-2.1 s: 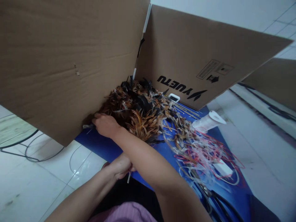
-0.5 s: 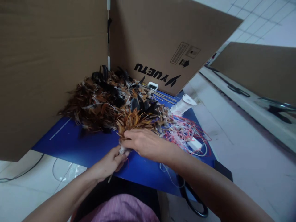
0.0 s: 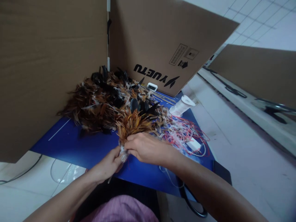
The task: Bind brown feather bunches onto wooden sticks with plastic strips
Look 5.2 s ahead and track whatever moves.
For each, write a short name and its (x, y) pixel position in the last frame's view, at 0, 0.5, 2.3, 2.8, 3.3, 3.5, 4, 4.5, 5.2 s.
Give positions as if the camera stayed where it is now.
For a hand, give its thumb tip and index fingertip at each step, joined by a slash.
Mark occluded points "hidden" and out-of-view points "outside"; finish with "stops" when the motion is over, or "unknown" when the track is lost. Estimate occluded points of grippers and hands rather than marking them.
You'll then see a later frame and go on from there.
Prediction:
brown and black feather bunch on wooden stick: (133, 123) (133, 123) hidden (132, 120) (134, 125) (135, 125) (135, 125) (133, 125) (147, 129)
small dark feather tuft: hidden hidden hidden (132, 131) (140, 141) (141, 141) (142, 141) (139, 137) hidden

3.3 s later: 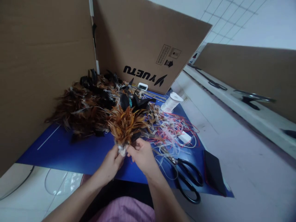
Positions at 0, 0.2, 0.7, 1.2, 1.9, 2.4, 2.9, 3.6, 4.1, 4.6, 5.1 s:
brown and black feather bunch on wooden stick: (126, 125) (126, 125) (127, 125) (125, 125) (139, 127) (140, 129) (140, 128) (132, 124) (94, 109) (78, 98) (90, 103)
small brown feather tuft: hidden hidden hidden hidden hidden hidden hidden hidden hidden (124, 118) (140, 117)
left hand: (127, 149)/(124, 154) (127, 150)/(124, 153) (128, 150)/(126, 153) (127, 149)/(125, 156) (140, 154)/(134, 158) (134, 152)/(134, 155) (128, 154)/(131, 153) (124, 149)/(127, 146) (104, 138)/(100, 147) (91, 134)/(87, 142) (101, 131)/(95, 141)
right hand: (127, 146)/(129, 147) (128, 146)/(128, 147) (129, 145)/(128, 145) (136, 149)/(138, 150) (136, 152)/(136, 154) (136, 154)/(135, 161) (131, 150)/(126, 148) (125, 150)/(121, 145) (122, 141)/(118, 135) (123, 121)/(118, 121) (135, 118)/(137, 121)

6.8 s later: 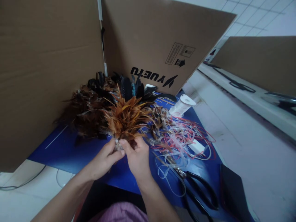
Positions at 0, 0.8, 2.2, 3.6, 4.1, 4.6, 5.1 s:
brown and black feather bunch on wooden stick: (127, 118) (130, 123) (97, 114) (135, 122) (138, 124) (141, 123) (138, 124)
slim brown feather tuft: hidden hidden (134, 127) (135, 146) (136, 146) (136, 145) (134, 143)
left hand: (125, 150)/(123, 148) (127, 150)/(124, 152) (102, 142)/(101, 149) (130, 148)/(132, 146) (130, 149)/(131, 148) (133, 150)/(134, 146) (133, 147)/(134, 152)
right hand: (123, 141)/(124, 138) (125, 144)/(128, 141) (135, 129)/(134, 129) (130, 144)/(127, 143) (133, 144)/(127, 144) (133, 143)/(130, 142) (133, 145)/(139, 134)

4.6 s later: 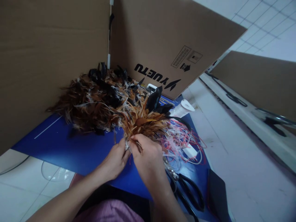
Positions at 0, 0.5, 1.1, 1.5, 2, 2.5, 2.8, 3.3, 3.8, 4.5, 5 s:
brown and black feather bunch on wooden stick: (143, 122) (140, 123) (141, 126) (141, 126) (144, 128) (147, 129) (156, 132) (158, 136) (153, 134) (146, 124) (144, 121)
left hand: (131, 149)/(133, 145) (132, 146)/(132, 152) (129, 148)/(133, 149) (129, 149)/(133, 153) (132, 152)/(136, 155) (136, 156)/(138, 150) (138, 157)/(140, 154) (136, 157)/(138, 148) (136, 156)/(140, 152) (140, 151)/(141, 152) (143, 147)/(139, 150)
right hand: (133, 142)/(130, 141) (134, 144)/(142, 133) (130, 150)/(132, 149) (131, 148)/(127, 151) (131, 148)/(127, 149) (136, 149)/(127, 149) (139, 150)/(129, 155) (142, 153)/(135, 157) (137, 152)/(130, 151) (141, 147)/(134, 145) (144, 148)/(138, 143)

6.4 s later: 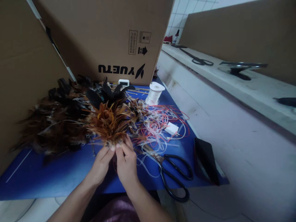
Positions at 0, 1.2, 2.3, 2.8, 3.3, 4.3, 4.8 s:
brown and black feather bunch on wooden stick: (110, 122) (100, 125) (98, 119) (103, 115) (110, 105) (105, 106) (104, 106)
frayed translucent plastic strip: hidden hidden hidden hidden hidden (167, 106) (147, 114)
right hand: (119, 146)/(111, 143) (120, 153)/(112, 148) unknown

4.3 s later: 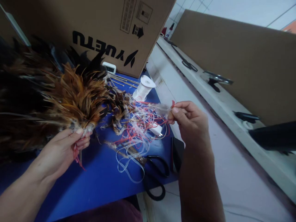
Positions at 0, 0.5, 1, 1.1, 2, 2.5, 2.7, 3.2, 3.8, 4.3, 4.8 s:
tangle of red and white plastic strips: (145, 121) (145, 121) (145, 121) (139, 121) (142, 125) (142, 125) (142, 125) (142, 125) (142, 125) (147, 122) (147, 123)
long translucent white plastic strip: (129, 162) (129, 162) (129, 162) (129, 162) (129, 162) (129, 162) (129, 163) (131, 144) (151, 118) (196, 95) (153, 130)
frayed translucent plastic strip: (162, 110) (134, 112) (136, 106) (137, 104) (200, 110) (148, 123) hidden hidden hidden hidden hidden
right hand: (170, 109)/(171, 108) (138, 113)/(135, 114) unknown

